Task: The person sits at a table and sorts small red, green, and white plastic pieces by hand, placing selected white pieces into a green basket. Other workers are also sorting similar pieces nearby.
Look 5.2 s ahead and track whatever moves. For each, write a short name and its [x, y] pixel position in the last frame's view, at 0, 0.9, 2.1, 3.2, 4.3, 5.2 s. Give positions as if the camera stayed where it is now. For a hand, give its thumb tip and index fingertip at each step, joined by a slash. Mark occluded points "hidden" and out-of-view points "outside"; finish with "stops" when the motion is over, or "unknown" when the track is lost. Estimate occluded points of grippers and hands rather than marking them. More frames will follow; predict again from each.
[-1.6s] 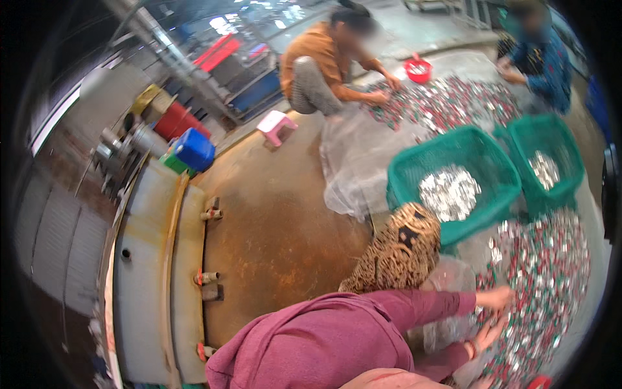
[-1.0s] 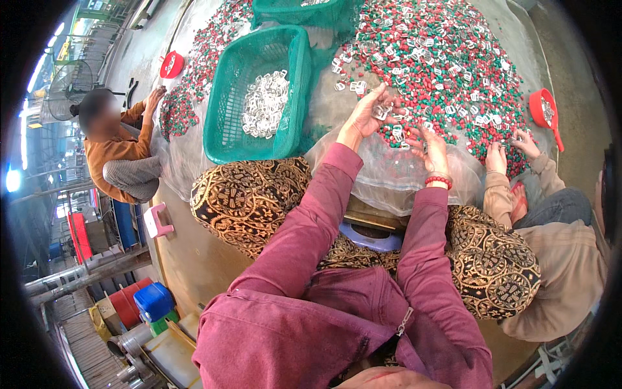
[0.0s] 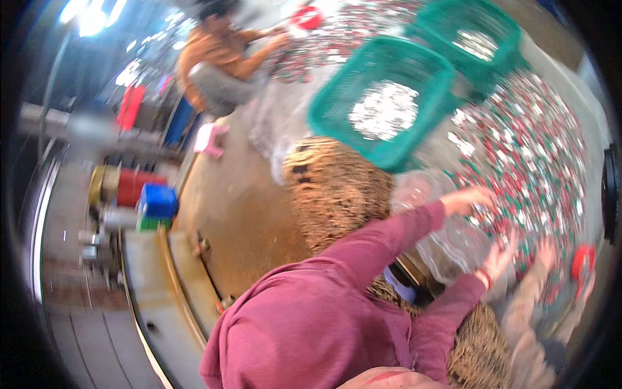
handful of silver-white buckles: [472, 194] [476, 180] [490, 192] [494, 184] [448, 120] hidden
handful of silver-white buckles: [496, 239] [498, 237] [500, 223] [499, 205] hidden hidden
left hand: [487, 209]/[491, 206] [487, 179]/[487, 177] [492, 202]/[489, 196] [499, 185]/[497, 179] [435, 109]/[449, 106] [466, 159]/[468, 147]
right hand: [509, 233]/[516, 224] [505, 233]/[504, 230] [494, 216]/[503, 219] [502, 197]/[500, 195] [535, 194]/[530, 175] [494, 221]/[498, 218]

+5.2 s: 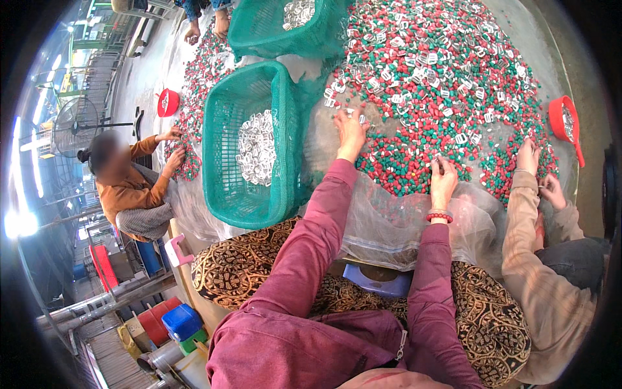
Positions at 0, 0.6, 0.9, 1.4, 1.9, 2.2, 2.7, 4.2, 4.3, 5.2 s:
handful of silver-white buckles: hidden [405, 148] [372, 133] [390, 127] [377, 115] [380, 128] [381, 125] [245, 144] [241, 150] hidden
left hand: [367, 125]/[361, 112] [412, 153]/[415, 135] [369, 110]/[373, 123] [403, 126]/[398, 128] [384, 115]/[381, 112] [387, 134]/[380, 127] [394, 126]/[379, 121] [238, 146]/[236, 121] [243, 148]/[241, 122] [352, 71]/[337, 65]
right hand: [436, 162]/[439, 156] [443, 148]/[431, 150] [444, 167]/[444, 159] [445, 165]/[445, 160] [453, 165]/[452, 158] [453, 165]/[451, 159] [455, 164]/[452, 159] [441, 147]/[443, 127] [442, 149]/[444, 129] [454, 155]/[456, 139]

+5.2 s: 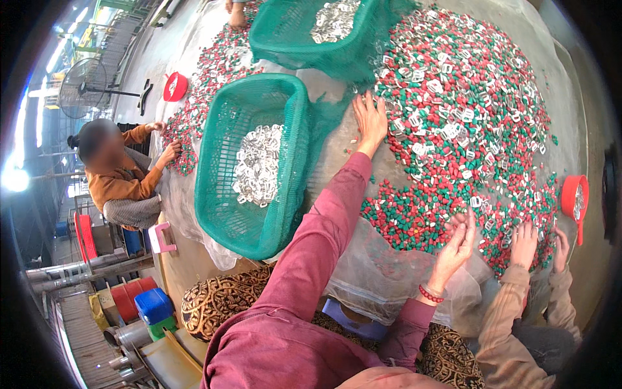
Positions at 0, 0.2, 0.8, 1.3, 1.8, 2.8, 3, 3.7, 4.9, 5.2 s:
handful of silver-white buckles: hidden hidden hidden hidden hidden [425, 224] [430, 230] [394, 216] [382, 207] [381, 207]
handful of silver-white buckles: hidden hidden hidden hidden hidden [432, 236] [436, 232] [456, 255] [433, 237] [437, 242]
left hand: [381, 103]/[366, 92] [401, 121]/[390, 106] [419, 211]/[425, 203] [415, 215]/[417, 210] [405, 208]/[403, 210] [429, 233]/[434, 224] [434, 235]/[444, 230] [402, 210]/[407, 207] [391, 199]/[388, 201] [393, 200]/[388, 197]
right hand: [464, 225]/[470, 208] [461, 227]/[470, 211] [428, 224]/[433, 212] [432, 233]/[447, 213] [445, 235]/[467, 225] [441, 231]/[436, 226] [444, 231]/[440, 223] [474, 242]/[463, 244] [430, 228]/[433, 218] [400, 222]/[410, 218]

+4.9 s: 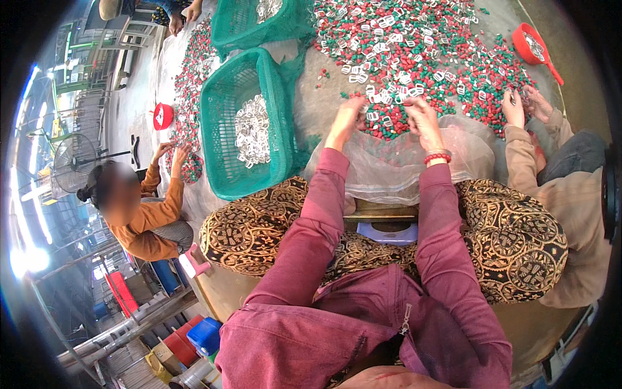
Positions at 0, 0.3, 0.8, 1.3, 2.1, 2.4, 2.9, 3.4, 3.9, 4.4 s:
handful of silver-white buckles: [360, 114] [359, 114] [359, 103] [368, 98] [367, 100] [360, 99] [373, 102] [375, 92] [369, 101] [368, 97]
handful of silver-white buckles: [414, 117] [419, 118] [426, 121] [412, 102] [431, 111] [419, 115] [406, 111] [435, 99] [408, 111] [420, 112]
left hand: [362, 102]/[363, 108] [365, 103]/[361, 105] [361, 92]/[365, 90] [373, 90]/[368, 93] [374, 95]/[372, 96] [360, 83]/[371, 85] [381, 90]/[378, 91] [383, 86]/[376, 88] [383, 101]/[374, 100] [367, 82]/[373, 87]
right hand: [406, 110]/[405, 102] [385, 126]/[392, 119] [428, 108]/[420, 102] [403, 102]/[403, 93] [433, 99]/[430, 101] [414, 99]/[413, 100] [401, 111]/[407, 106] [447, 84]/[431, 86] [401, 110]/[405, 105] [418, 97]/[412, 99]

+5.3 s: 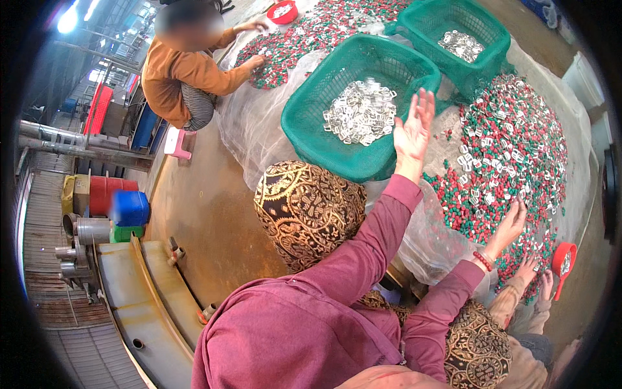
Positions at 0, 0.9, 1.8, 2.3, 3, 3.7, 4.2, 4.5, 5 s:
handful of silver-white buckles: hidden hidden hidden [460, 180] [462, 171] [458, 175] [457, 183] [482, 197] [483, 195]
handful of silver-white buckles: hidden hidden hidden [473, 222] [461, 212] [486, 230] [484, 233] [481, 217] [489, 213]
left hand: [398, 110]/[413, 90] [468, 206]/[472, 197] [468, 192]/[468, 193] [468, 193]/[469, 189] [464, 179]/[469, 170] [470, 169]/[469, 167] [466, 191]/[460, 181] [484, 209]/[482, 204] [488, 206]/[486, 203]
right hand: [517, 202]/[520, 195] [473, 213]/[487, 196] [485, 211]/[479, 205] [479, 216]/[476, 217] [462, 212]/[467, 211] [499, 224]/[496, 218] [495, 228]/[495, 220] [495, 211]/[487, 204] [492, 210]/[488, 202]

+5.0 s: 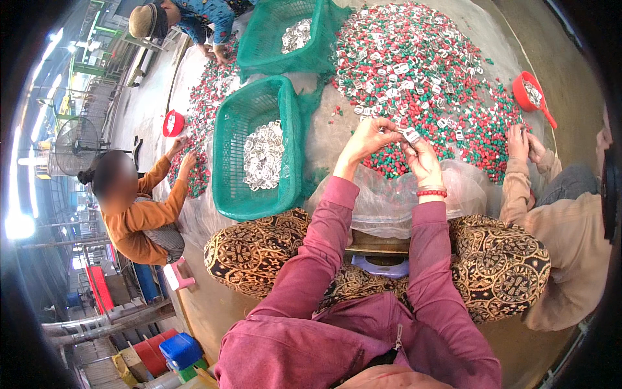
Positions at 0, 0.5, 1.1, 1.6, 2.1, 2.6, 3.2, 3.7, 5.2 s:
handful of silver-white buckles: [387, 131] [387, 121] [395, 124] [364, 130] [405, 148] [407, 152] [395, 128] [395, 127] [391, 139]
handful of silver-white buckles: [411, 137] [403, 138] [406, 139] [454, 144] [447, 155] [446, 153] [411, 142] [416, 137] [414, 127]
left hand: [398, 135]/[396, 134] [389, 126]/[385, 120] [398, 122]/[405, 115] [365, 115]/[371, 118] [413, 151]/[408, 150] [418, 153]/[411, 149] [403, 124]/[403, 123] [405, 131]/[402, 121] [379, 127]/[388, 122]
right hand: [411, 133]/[403, 130] [410, 123]/[398, 122] [408, 125]/[405, 124] [464, 129]/[455, 131] [453, 140]/[451, 145] [455, 142]/[449, 142] [414, 130]/[406, 127] [419, 129]/[417, 125] [420, 108]/[404, 113]

